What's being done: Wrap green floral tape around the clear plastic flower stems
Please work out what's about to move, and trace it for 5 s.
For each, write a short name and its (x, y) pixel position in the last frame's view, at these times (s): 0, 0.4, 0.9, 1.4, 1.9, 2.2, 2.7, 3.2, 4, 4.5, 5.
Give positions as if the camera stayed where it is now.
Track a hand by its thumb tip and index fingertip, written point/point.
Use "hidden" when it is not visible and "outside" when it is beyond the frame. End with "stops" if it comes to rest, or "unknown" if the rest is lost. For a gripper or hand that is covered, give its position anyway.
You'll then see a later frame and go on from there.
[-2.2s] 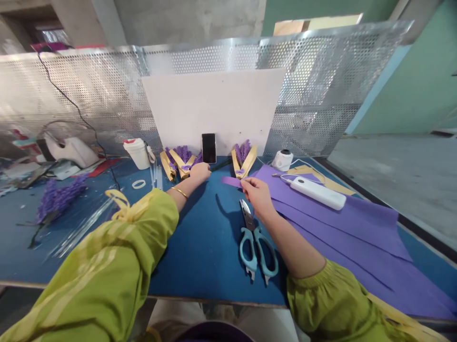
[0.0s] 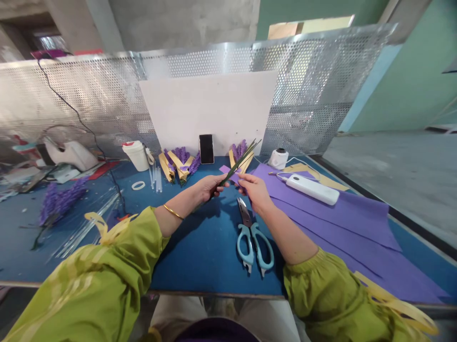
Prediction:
purple paper strip: (230, 174) (228, 178) (230, 193) (235, 171) (247, 169) (229, 176) (229, 173) (225, 177) (226, 190) (238, 202) (235, 177)
bunch of green stems: (233, 170) (222, 168) (227, 185) (236, 193) (242, 199) (232, 185) (235, 187) (234, 185) (232, 181) (232, 181) (235, 188)
left hand: (228, 174)/(229, 181) (219, 172)/(220, 179) (224, 184)/(222, 191) (230, 192)/(227, 193) (232, 193)/(228, 196) (227, 184)/(221, 192) (228, 184)/(224, 191) (226, 184)/(223, 190) (227, 181)/(225, 186) (227, 184)/(227, 187) (232, 189)/(229, 188)
right hand: (238, 182)/(235, 176) (239, 185)/(233, 176) (234, 187)/(229, 174) (241, 183)/(238, 172) (239, 175)/(238, 176) (234, 179)/(239, 177) (230, 185)/(233, 189) (227, 188)/(227, 182) (233, 182)/(229, 176) (233, 182)/(230, 184) (238, 184)/(238, 191)

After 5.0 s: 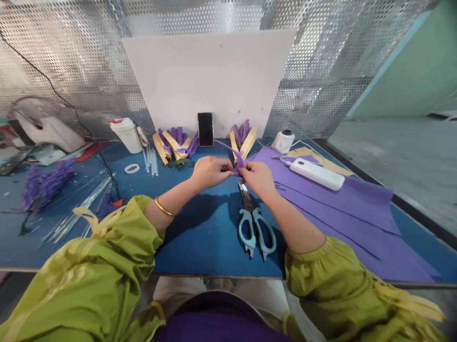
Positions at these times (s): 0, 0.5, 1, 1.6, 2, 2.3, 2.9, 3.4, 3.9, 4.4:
purple paper strip: (238, 161) (225, 149) (232, 158) (240, 167) (247, 160) (230, 159) (238, 165) (242, 167) (236, 166) (237, 166)
bunch of green stems: (237, 172) (239, 165) (237, 146) (236, 171) (243, 174) (238, 155) (233, 161) (241, 173) (236, 169) (242, 166)
left hand: (234, 173)/(230, 172) (228, 164)/(231, 164) (225, 158)/(220, 161) (230, 170)/(231, 171) (237, 173)/(244, 175) (223, 160)/(228, 157) (226, 165)/(231, 163) (227, 166)/(236, 169) (229, 173)/(226, 175) (236, 174)/(234, 166)
right hand: (241, 168)/(241, 176) (245, 160)/(244, 162) (237, 163)/(237, 149) (240, 163)/(239, 165) (239, 167)/(244, 176) (252, 154)/(252, 155) (239, 166)/(234, 163) (239, 168)/(239, 173) (236, 167)/(241, 175) (241, 171)/(239, 170)

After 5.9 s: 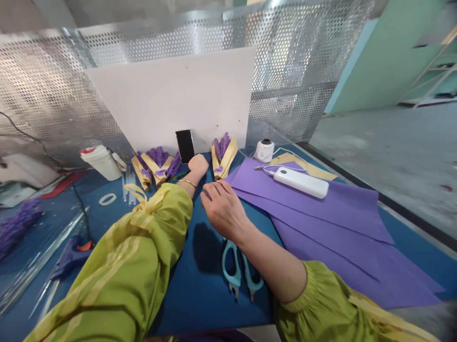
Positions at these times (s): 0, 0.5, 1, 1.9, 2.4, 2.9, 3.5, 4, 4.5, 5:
left hand: (208, 163)/(204, 163) (217, 157)/(216, 157) (215, 158)/(220, 163) (143, 303)/(185, 305) outside/(177, 338) (118, 307)/(159, 302) (124, 296)/(183, 284) (108, 299)/(168, 290) (77, 312)/outside (151, 299)/(152, 303)
right hand: (206, 199)/(204, 199) (206, 204)/(204, 203) (219, 182)/(221, 183) (192, 326)/(182, 310) (179, 323)/(175, 332) (210, 328)/outside outside/(137, 308) unknown

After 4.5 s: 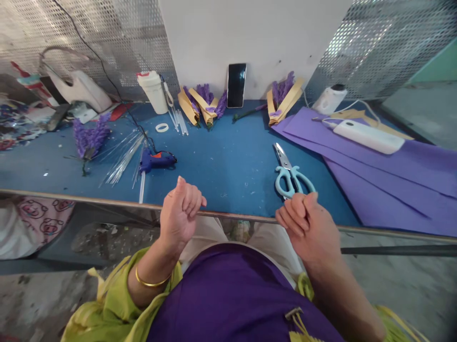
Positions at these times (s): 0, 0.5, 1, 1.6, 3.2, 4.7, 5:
light blue scissors: (289, 172) (289, 172) (290, 172) (291, 172) (373, 171) stops
left hand: (190, 178)/(192, 209) (224, 195)/(223, 198) unknown
right hand: (308, 193)/(302, 220) (297, 203)/(291, 226) (296, 190)/(306, 188) (303, 183)/(310, 189) (252, 157)/(258, 158) (250, 157)/(255, 156) (250, 156)/(254, 156)

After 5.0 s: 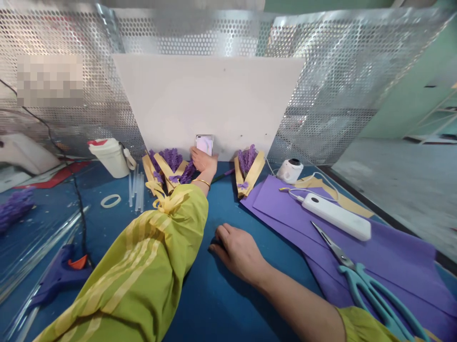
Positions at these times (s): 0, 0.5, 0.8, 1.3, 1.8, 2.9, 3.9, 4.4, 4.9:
left hand: (215, 155)/(195, 147) (181, 157)/(184, 156) (188, 156)/(190, 166) (184, 155)/(191, 163) unknown
right hand: (213, 245)/(219, 243) (213, 243)/(220, 242) (214, 244)/(220, 242) (215, 243)/(220, 243) (214, 243)/(220, 243) (213, 245)/(218, 243) (222, 221)/(222, 222) (221, 164)/(212, 158) (213, 168)/(209, 168)

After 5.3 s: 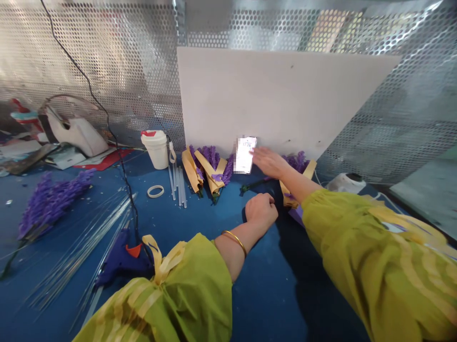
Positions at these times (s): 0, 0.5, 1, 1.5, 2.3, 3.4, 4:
right hand: (257, 161)/(250, 157) (240, 185)/(232, 184) (217, 217)/(221, 221) (218, 220)/(225, 225) (218, 220)/(224, 226) (257, 237)/(252, 227) (307, 270)/(308, 269)

